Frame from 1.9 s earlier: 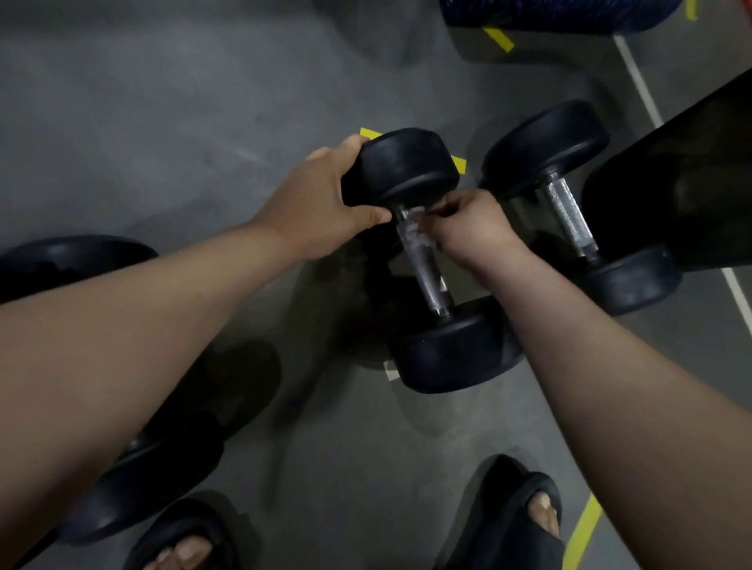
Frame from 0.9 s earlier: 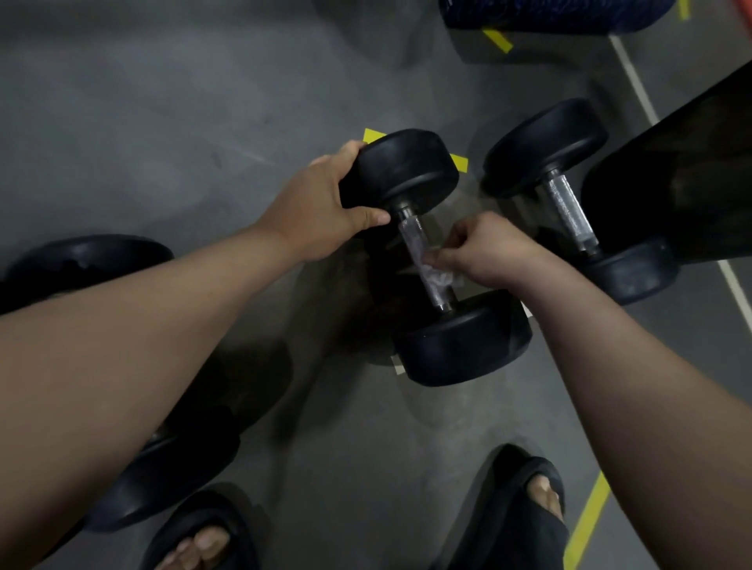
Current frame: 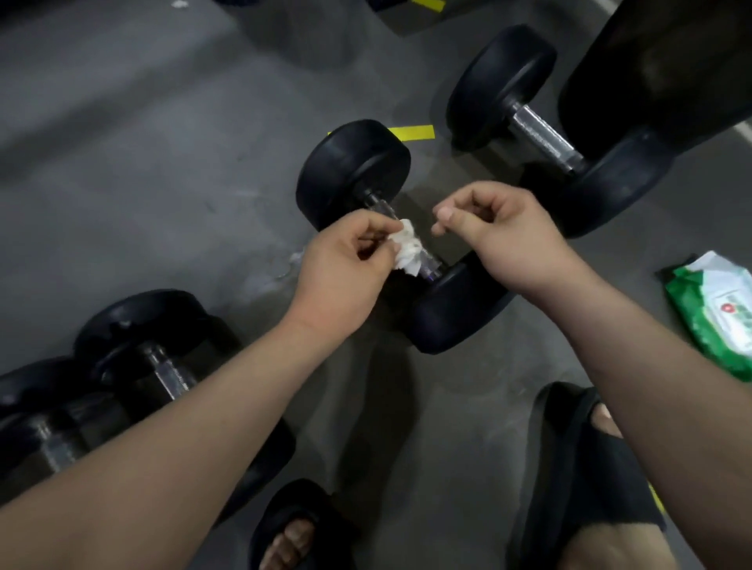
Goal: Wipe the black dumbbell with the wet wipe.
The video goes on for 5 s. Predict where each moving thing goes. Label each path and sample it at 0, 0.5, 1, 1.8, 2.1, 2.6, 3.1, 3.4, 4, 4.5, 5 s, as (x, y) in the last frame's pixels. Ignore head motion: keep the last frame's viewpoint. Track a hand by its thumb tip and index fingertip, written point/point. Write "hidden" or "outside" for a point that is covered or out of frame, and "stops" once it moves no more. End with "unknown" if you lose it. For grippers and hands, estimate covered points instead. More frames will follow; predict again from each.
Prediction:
black dumbbell with chrome handle: (402, 235) (396, 244) (382, 252) (384, 256) (384, 252) (383, 254) (380, 258) (376, 259) (362, 271) (337, 292) (334, 290)
crumpled white wet wipe: (405, 247) (389, 261) (385, 243) (363, 222) (382, 232) (404, 266) (395, 254) (397, 264) (354, 255) (331, 268) (368, 301)
left hand: (392, 242)/(402, 227) (381, 254)/(389, 242) (383, 267)/(395, 250) (342, 262)/(369, 229) (360, 253)/(383, 233) (376, 300)/(404, 276) (378, 269)/(400, 249) (380, 293)/(407, 278) (348, 266)/(361, 253) (320, 294)/(346, 275) (328, 331)/(363, 294)
right hand: (443, 212)/(442, 222) (467, 242)/(453, 250) (454, 251)/(452, 247) (446, 257)/(460, 245) (474, 258)/(464, 248) (469, 252)/(459, 259) (463, 258)/(452, 266) (457, 264)/(447, 262) (439, 286)/(450, 268) (402, 313)/(434, 280) (403, 312)/(432, 286)

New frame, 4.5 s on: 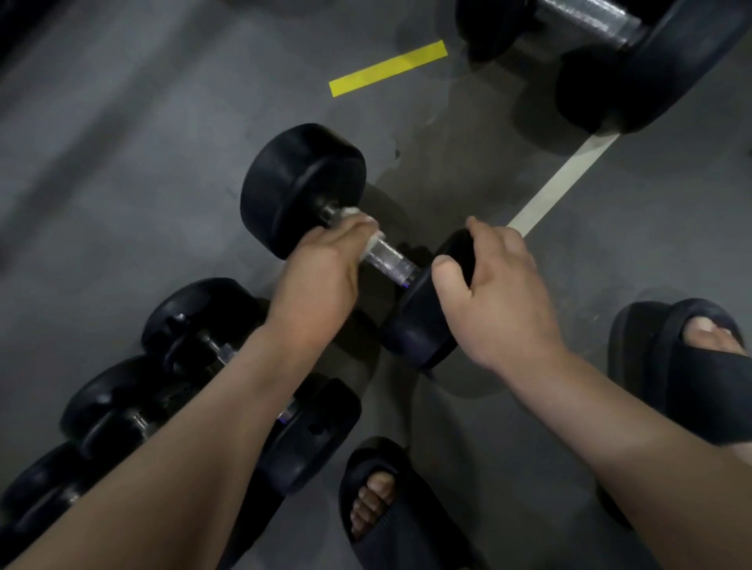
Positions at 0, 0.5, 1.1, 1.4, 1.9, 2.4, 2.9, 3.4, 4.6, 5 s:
black dumbbell with chrome handle: (370, 247) (366, 246) (365, 248) (362, 257) (343, 278) (331, 291) (333, 292) (332, 294) (327, 295) (324, 298)
crumpled white wet wipe: (360, 224) (405, 251) (381, 239) (368, 240) hidden hidden hidden hidden (329, 280) (320, 277)
left hand: (353, 253)/(377, 229) (369, 290)/(398, 245) (342, 295)/(379, 233) (333, 279)/(358, 228) (340, 309)/(372, 277) (330, 306)/(349, 284) (324, 296)/(339, 287) (328, 350)/(375, 308) (326, 280)/(318, 268) (315, 273)/(309, 273)
right hand: (444, 254)/(473, 213) (444, 252)/(472, 220) (438, 264)/(470, 222) (418, 288)/(459, 234) (395, 367)/(435, 266) (387, 379)/(425, 281) (389, 378)/(427, 282) (387, 378)/(425, 282) (374, 301)/(375, 305) (377, 300)/(381, 319)

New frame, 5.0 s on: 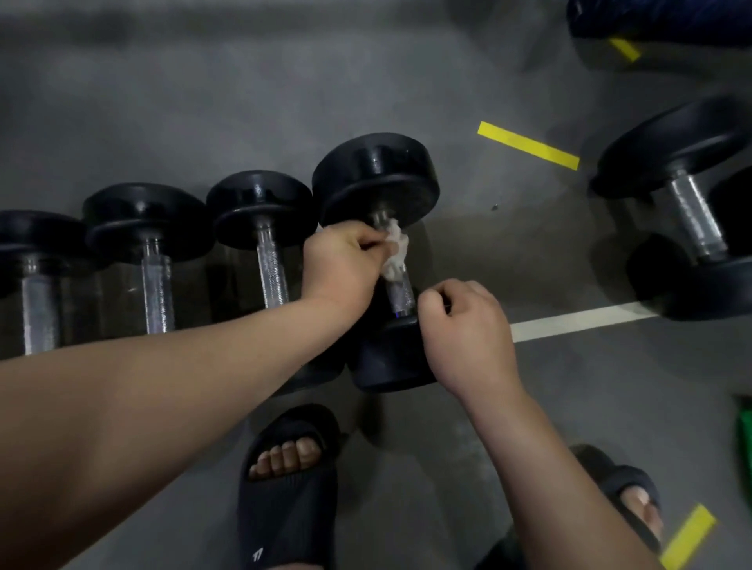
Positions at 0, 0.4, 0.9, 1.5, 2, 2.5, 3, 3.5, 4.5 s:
crumpled white wet wipe: (394, 249) (392, 244) (391, 251) (384, 240) (418, 241) (409, 239) (398, 256) (389, 261) (397, 255)
left hand: (394, 243)/(388, 240) (392, 237)/(368, 237) (372, 239)/(370, 247) (374, 248)/(366, 234) (412, 245)/(413, 244) (398, 237)/(395, 231) (383, 256)/(392, 244) (386, 255)/(377, 261) (397, 239)/(380, 249)
right hand: (435, 297)/(428, 313) (418, 262)/(424, 254) (405, 243)/(405, 246) (404, 241)/(405, 236) (434, 238)/(426, 224) (414, 247)/(407, 244) (410, 261)/(411, 249) (381, 262)/(397, 252) (395, 248)/(407, 255)

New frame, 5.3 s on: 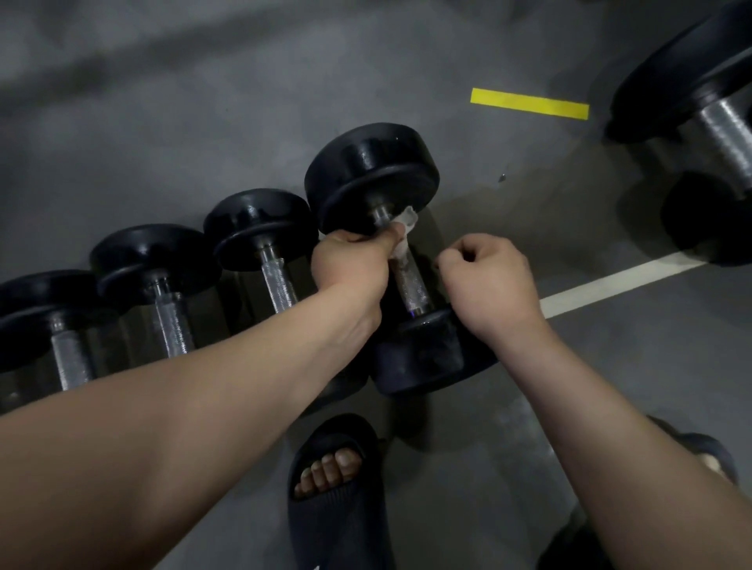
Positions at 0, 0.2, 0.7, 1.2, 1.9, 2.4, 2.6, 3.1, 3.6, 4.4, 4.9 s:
crumpled white wet wipe: (402, 228) (391, 219) (405, 241) (421, 291) (392, 229) (411, 260) (413, 265) (398, 247) (390, 233) (406, 243) (422, 295)
left hand: (402, 221)/(379, 239) (398, 216)/(383, 231) (405, 239)/(390, 246) (430, 300)/(408, 302) (407, 228)/(381, 240) (422, 265)/(388, 277) (398, 275)/(399, 268) (386, 257)/(397, 252) (344, 215)/(354, 183) (352, 225)/(353, 181) (357, 246)/(359, 186)
right hand: (452, 249)/(451, 270) (455, 251)/(458, 275) (455, 250)/(461, 278) (462, 248)/(474, 278) (465, 247)/(471, 281) (454, 251)/(439, 244) (417, 248)/(410, 229) (394, 246)/(410, 243) (399, 246)/(399, 239) (407, 252)/(407, 241) (414, 297)/(440, 286)

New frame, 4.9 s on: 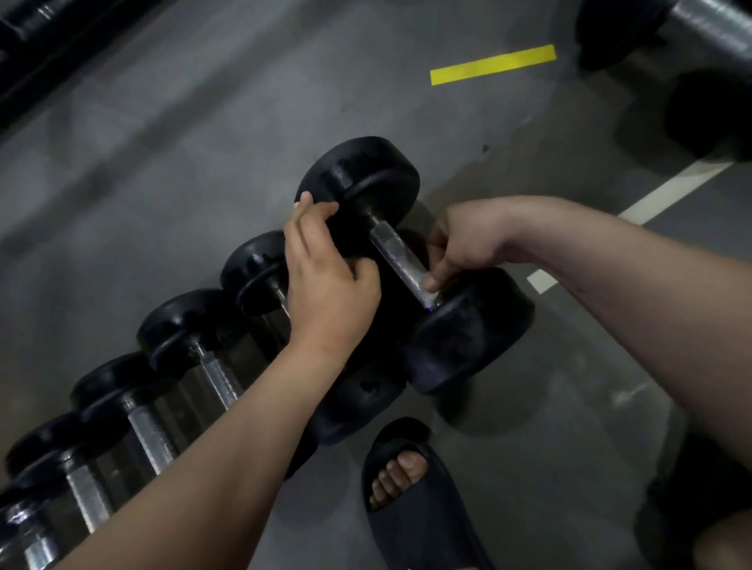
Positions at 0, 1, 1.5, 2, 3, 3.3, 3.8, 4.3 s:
crumpled white wet wipe: (431, 288) (437, 268) (420, 278) (410, 277) (370, 228) (378, 225) stops
left hand: (356, 262)/(340, 207) (349, 263)/(336, 215) (413, 267)/(401, 269) (400, 262)/(390, 269) (368, 239)/(371, 230) (376, 231)/(375, 226) (366, 233)/(369, 230) (382, 214)/(369, 227)
right hand: (424, 292)/(446, 275) (423, 268)/(440, 254) (419, 268)/(431, 255) (416, 263)/(421, 252) (376, 228)/(387, 225) (391, 220)/(398, 221) (382, 222)/(386, 220) (373, 224)/(385, 229)

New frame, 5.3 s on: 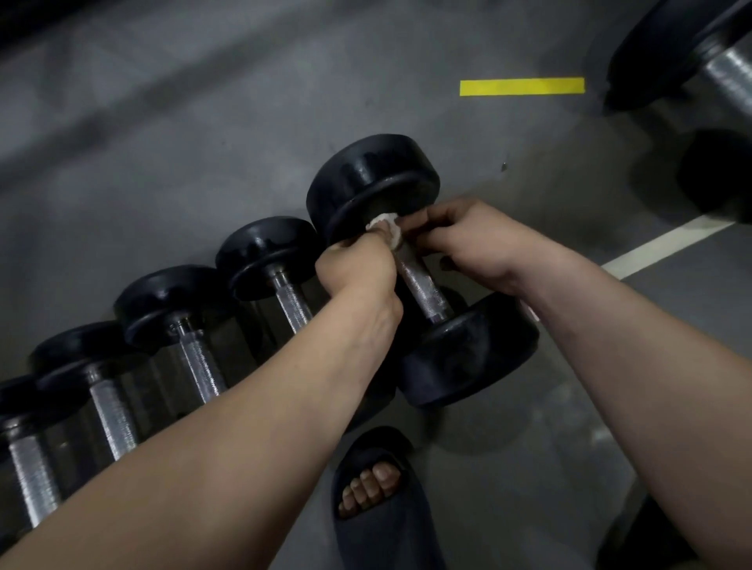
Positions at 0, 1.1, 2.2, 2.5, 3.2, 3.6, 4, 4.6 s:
crumpled white wet wipe: (385, 227) (376, 235) (394, 221) (382, 229) (413, 263) (424, 274) (427, 274) (428, 268)
left hand: (392, 226)/(394, 223) (383, 248)/(390, 238) (404, 209)/(402, 223) (388, 223)/(387, 236) (415, 263)/(413, 272) (412, 274)/(420, 274) (420, 278)/(427, 257) (424, 276)/(421, 239)
right hand: (426, 245)/(398, 231) (446, 239)/(417, 237) (448, 277)/(451, 295) (451, 275)/(454, 295) (497, 260)/(483, 274) (434, 287)/(424, 258) (441, 258)/(438, 253) (437, 258)/(442, 252)

